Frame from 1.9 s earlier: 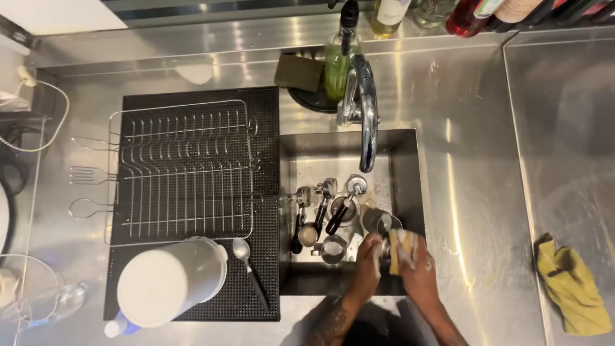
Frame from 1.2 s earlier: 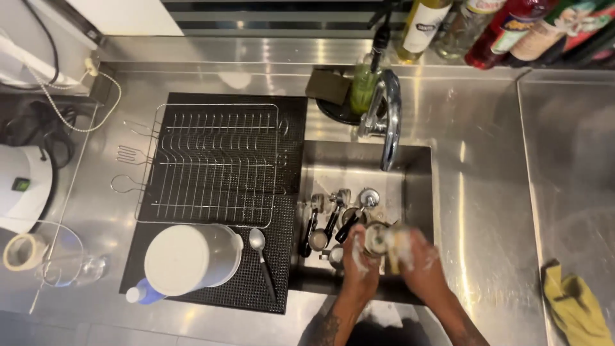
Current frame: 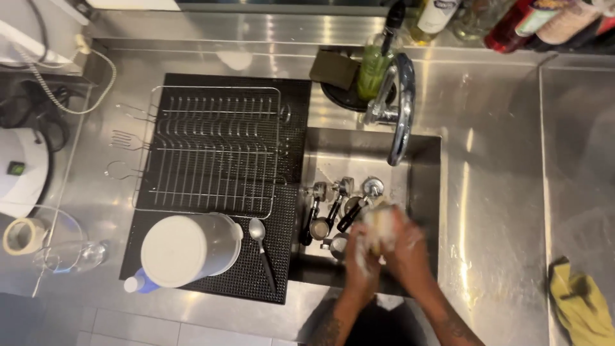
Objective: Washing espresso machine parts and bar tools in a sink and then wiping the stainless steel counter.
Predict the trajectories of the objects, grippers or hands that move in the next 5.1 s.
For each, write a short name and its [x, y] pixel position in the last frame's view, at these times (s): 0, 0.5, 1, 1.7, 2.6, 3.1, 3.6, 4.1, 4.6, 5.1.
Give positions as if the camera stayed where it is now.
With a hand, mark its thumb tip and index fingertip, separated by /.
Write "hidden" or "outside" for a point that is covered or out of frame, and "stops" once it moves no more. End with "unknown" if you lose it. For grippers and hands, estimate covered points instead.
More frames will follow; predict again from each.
yellow sponge: [381, 229] [410, 258] [376, 253] [376, 253] [376, 253] [376, 253] [367, 248] [348, 227] [358, 215] [379, 231]
steel filter basket: [370, 231] [339, 217] [315, 208] [315, 208] [315, 208] hidden hidden hidden hidden hidden
steel filter basket: hidden hidden hidden [364, 204] [372, 214] [367, 227] [328, 232] [340, 228] [345, 202] [367, 226]
black-handled portafilter: [363, 200] [363, 200] [368, 198] [360, 227] [346, 228] [322, 207] [327, 234] stops
left hand: [376, 246]/[368, 225] [339, 201]/[340, 200] [374, 210]/[369, 206] [370, 244]/[365, 251] [356, 232]/[357, 232] [327, 214]/[318, 208] [315, 222]/[323, 219] [331, 217]/[352, 210] [340, 225]/[361, 216] [369, 228]/[380, 220]
right hand: [382, 239]/[388, 215] [409, 256]/[415, 233] [388, 248]/[391, 237] [372, 227]/[372, 219] [389, 210]/[387, 210] [379, 227]/[373, 226] [364, 254]/[359, 238] [355, 236]/[356, 215] [362, 237]/[365, 219] [381, 239]/[392, 216]

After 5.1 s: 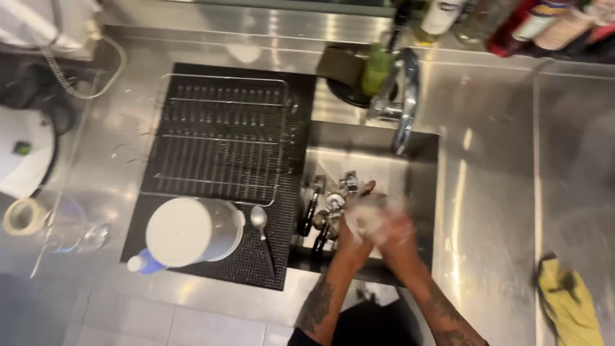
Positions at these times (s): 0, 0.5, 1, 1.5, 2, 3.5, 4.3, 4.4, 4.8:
yellow sponge: [375, 219] [379, 226] [378, 236] [380, 218] [361, 236] [376, 241] [326, 63] [337, 59] [337, 59]
steel filter basket: [363, 216] [367, 223] [366, 229] [359, 219] [353, 232] [349, 241] [334, 218] [335, 195] [372, 174]
left hand: [365, 218]/[376, 212] [359, 223]/[362, 217] [358, 221]/[364, 216] [328, 210]/[358, 193] [338, 217]/[366, 212] [320, 223]/[352, 219] [327, 207]/[334, 200] [331, 183]/[336, 174] [359, 163]/[369, 158]
right hand: [377, 228]/[389, 205] [391, 215]/[389, 197] [391, 225]/[392, 206] [386, 225]/[392, 208] [372, 242]/[381, 226] [385, 249]/[385, 233] [330, 77]/[327, 58] [349, 121]/[349, 102] [395, 137]/[404, 127]

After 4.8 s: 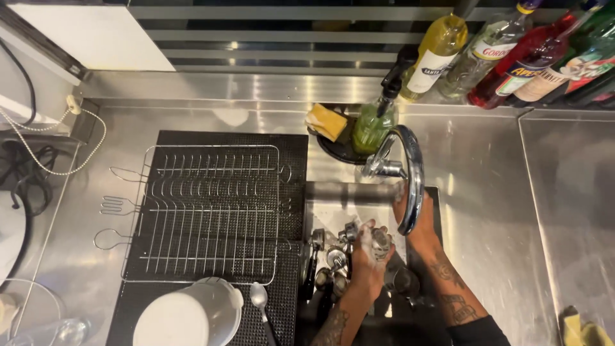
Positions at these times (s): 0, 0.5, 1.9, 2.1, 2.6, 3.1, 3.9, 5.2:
steel filter basket: [379, 241] [388, 243] [378, 245] [377, 254] [376, 246] [384, 250] [378, 250] [293, 273]
left hand: [364, 231]/[373, 223] [375, 229]/[384, 221] [382, 249]/[372, 237] [371, 257]/[370, 245] [363, 242]/[378, 238] [366, 236]/[388, 244] [382, 271]/[381, 240] [270, 285]/[292, 272]
right hand: [397, 200]/[404, 190] [396, 196]/[402, 195] [385, 236]/[380, 232] [386, 243]/[376, 234] [377, 256]/[375, 250] [387, 275]/[380, 263] [373, 240]/[375, 250] [357, 289]/[350, 284]

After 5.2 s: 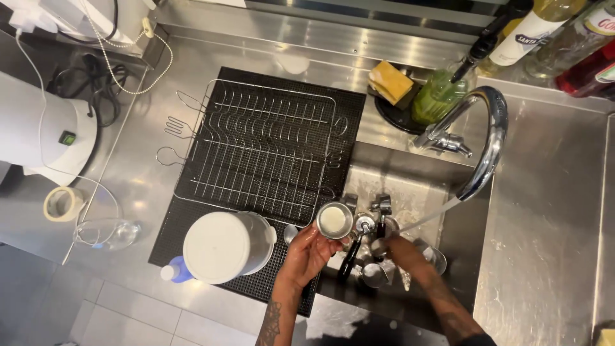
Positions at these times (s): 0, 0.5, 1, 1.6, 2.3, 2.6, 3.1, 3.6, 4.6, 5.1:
steel filter basket: [381, 247] [411, 224] [405, 227] [385, 228] [284, 198] stops
steel filter basket: [354, 239] [354, 239] [354, 239] [352, 237] [350, 236] [404, 228] [403, 230] [390, 230] [273, 168] [273, 168]
steel filter basket: [334, 220] [295, 200] [299, 195] stops
black-handled spouted portafilter: [381, 215] [381, 215] [381, 215] [381, 215] [381, 215] [381, 215] [381, 215] [381, 215] [419, 230] [406, 245]
left hand: [316, 222]/[338, 216] [302, 213]/[288, 191] [404, 235]/[398, 219] [391, 236]/[379, 212] [295, 209]/[281, 185] [360, 237]/[355, 222] [383, 219]/[397, 228] [400, 242]/[386, 219] [408, 248]/[401, 247] [412, 254]/[405, 255]
right hand: [387, 254]/[380, 248] [402, 237]/[411, 211] [416, 233]/[412, 222] [401, 246]/[397, 241] [349, 242]/[343, 237] [408, 232]/[415, 227] [404, 246]/[404, 229] [411, 232]/[405, 228] [410, 254]/[415, 259] [429, 230]/[427, 225]

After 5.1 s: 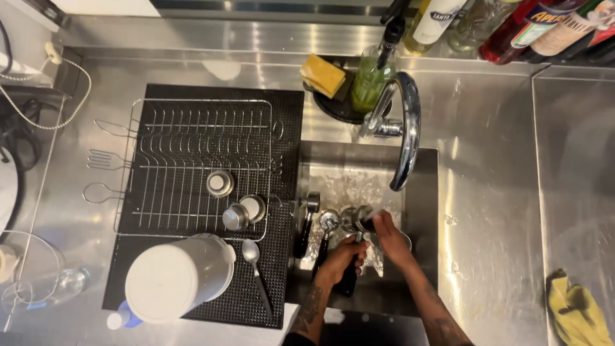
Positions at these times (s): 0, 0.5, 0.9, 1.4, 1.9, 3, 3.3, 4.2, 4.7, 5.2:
black-handled spouted portafilter: [360, 235] [362, 230] [356, 228] [364, 215] [394, 246] [199, 108] [201, 113] stops
black-handled portafilter: [308, 216] [308, 216] [308, 216] [308, 216] [308, 216] [308, 216] [305, 206] [354, 226] [357, 231] [350, 224]
left hand: [368, 243]/[362, 245] [374, 240]/[352, 214] [353, 216]/[359, 222] [339, 240]/[339, 224] [375, 262]/[364, 234] [180, 113]/[183, 104] [201, 130]/[201, 112] [357, 239]/[359, 229] [370, 241]/[352, 250] [361, 233]/[345, 227]
right hand: [380, 217]/[379, 212] [379, 208]/[378, 211] [369, 198]/[361, 208] [390, 189]/[380, 199] [440, 234]/[421, 231] [320, 216]/[324, 212] [303, 199]/[309, 199] [356, 226]/[357, 222] [376, 206]/[376, 200] [375, 208]/[368, 205]

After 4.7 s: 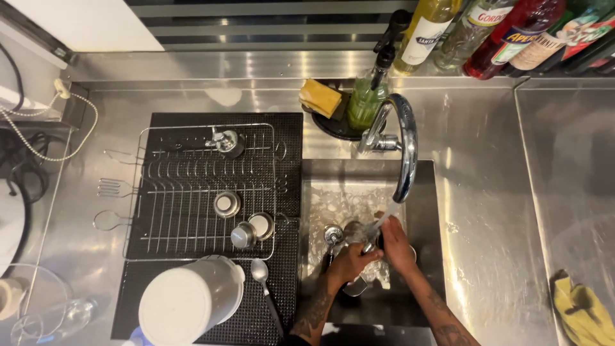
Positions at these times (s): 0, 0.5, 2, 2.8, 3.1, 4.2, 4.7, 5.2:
black-handled portafilter: [366, 247] [360, 240] [187, 191] [197, 205] stops
black-handled portafilter: [331, 249] [331, 249] [323, 247] [355, 246] [363, 237] [365, 227] [368, 240] [364, 233]
left hand: [380, 255]/[363, 266] [371, 248]/[354, 243] [178, 205]/[183, 188] [360, 265]/[345, 249] [372, 249]/[358, 250] [370, 239]/[354, 237] [379, 244]/[356, 250] [362, 238]/[369, 238]
right hand: [383, 221]/[383, 214] [382, 222]/[375, 220] [313, 242]/[326, 224] [367, 245]/[363, 212] [394, 153]/[391, 160] [404, 158]/[401, 159] [364, 208]/[369, 215] [383, 199]/[374, 212]

